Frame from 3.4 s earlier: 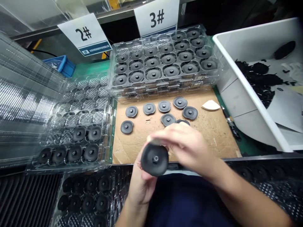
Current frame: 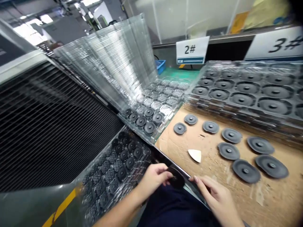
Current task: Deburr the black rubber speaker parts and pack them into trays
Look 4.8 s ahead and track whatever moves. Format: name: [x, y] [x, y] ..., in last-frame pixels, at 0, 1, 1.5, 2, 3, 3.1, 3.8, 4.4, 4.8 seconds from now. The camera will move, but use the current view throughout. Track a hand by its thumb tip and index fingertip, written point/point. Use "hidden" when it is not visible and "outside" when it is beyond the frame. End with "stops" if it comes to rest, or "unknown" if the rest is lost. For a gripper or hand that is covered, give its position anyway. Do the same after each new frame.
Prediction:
black rubber speaker disc: [176, 177] [110, 170] hidden hidden hidden hidden hidden hidden hidden
black rubber speaker disc: hidden hidden hidden hidden [184, 147] [179, 140] [210, 164] [224, 177] hidden
white wedge-shaped pad: [195, 155] [195, 155] [195, 155] [195, 155] [195, 155] [193, 152] [208, 160] [214, 183] [211, 168]
left hand: [171, 170]/[168, 177] [128, 169]/[129, 161] [176, 147]/[184, 145] [182, 148]/[188, 149] [184, 157]/[184, 138] [176, 145]/[179, 135] [212, 166]/[211, 153] [222, 182]/[222, 162] unknown
right hand: [198, 181]/[193, 185] [196, 172]/[193, 173] unknown

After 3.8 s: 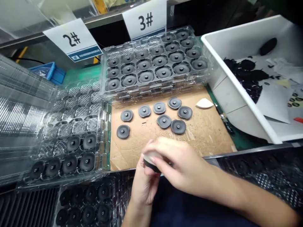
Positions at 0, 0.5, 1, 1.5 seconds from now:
black rubber speaker disc: [151, 164] [165, 169] hidden hidden
white wedge-shaped pad: [151, 156] [164, 179] [154, 169] [129, 163]
left hand: [153, 167]/[153, 144] [164, 178]/[160, 149] unknown
right hand: [153, 162]/[142, 162] [178, 180]/[164, 180] [163, 173]/[149, 178] [133, 167]/[122, 166]

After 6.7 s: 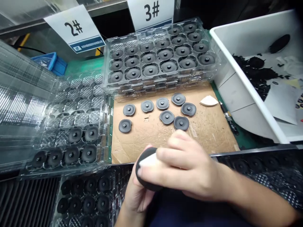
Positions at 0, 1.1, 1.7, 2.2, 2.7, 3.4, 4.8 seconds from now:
black rubber speaker disc: [149, 169] [155, 165] [182, 172] [97, 153] [58, 138] stops
black rubber speaker disc: [125, 126] [125, 126] [125, 126] [125, 126] [125, 126] [134, 132] [141, 154]
white wedge-shaped pad: [150, 161] [147, 139] [147, 139] [147, 139] [147, 139] [147, 139] hidden
left hand: [154, 165]/[149, 146] [162, 179]/[122, 149] [192, 194]/[157, 138] [89, 155]/[96, 161] [49, 142]/[41, 138] [144, 136]/[122, 123] [134, 161]/[137, 146]
right hand: [162, 167]/[145, 166] [158, 165]/[153, 160] [192, 180]/[186, 174] [178, 148]/[172, 153] [169, 146]/[164, 147] [165, 145]/[160, 139] [135, 162]/[124, 158]

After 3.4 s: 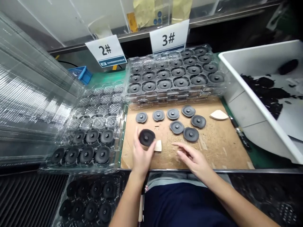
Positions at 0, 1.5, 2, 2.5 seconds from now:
black rubber speaker disc: [147, 137] [153, 159] [178, 169] hidden
white wedge-shaped pad: [158, 146] hidden [188, 162] hidden
left hand: [155, 142]/[138, 128] [149, 163]/[151, 150] [174, 179]/[173, 151] unknown
right hand: [177, 153]/[171, 147] [153, 163]/[143, 158] [193, 170]/[179, 165] [191, 160]/[174, 161]

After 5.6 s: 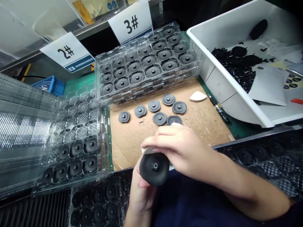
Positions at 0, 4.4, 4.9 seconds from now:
black rubber speaker disc: [154, 168] hidden [129, 173]
white wedge-shaped pad: [146, 150] [140, 151] [139, 143]
right hand: [148, 163]/[135, 167] [137, 160]/[128, 162] [138, 138]/[132, 138]

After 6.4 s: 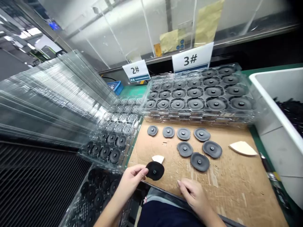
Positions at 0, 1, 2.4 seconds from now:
black rubber speaker disc: [155, 171] [176, 190] [169, 186]
left hand: [148, 167]/[150, 173] [172, 196]/[175, 170] [168, 197]/[169, 167]
right hand: [178, 181]/[183, 197] [186, 197]/[178, 190] [184, 203]/[181, 194]

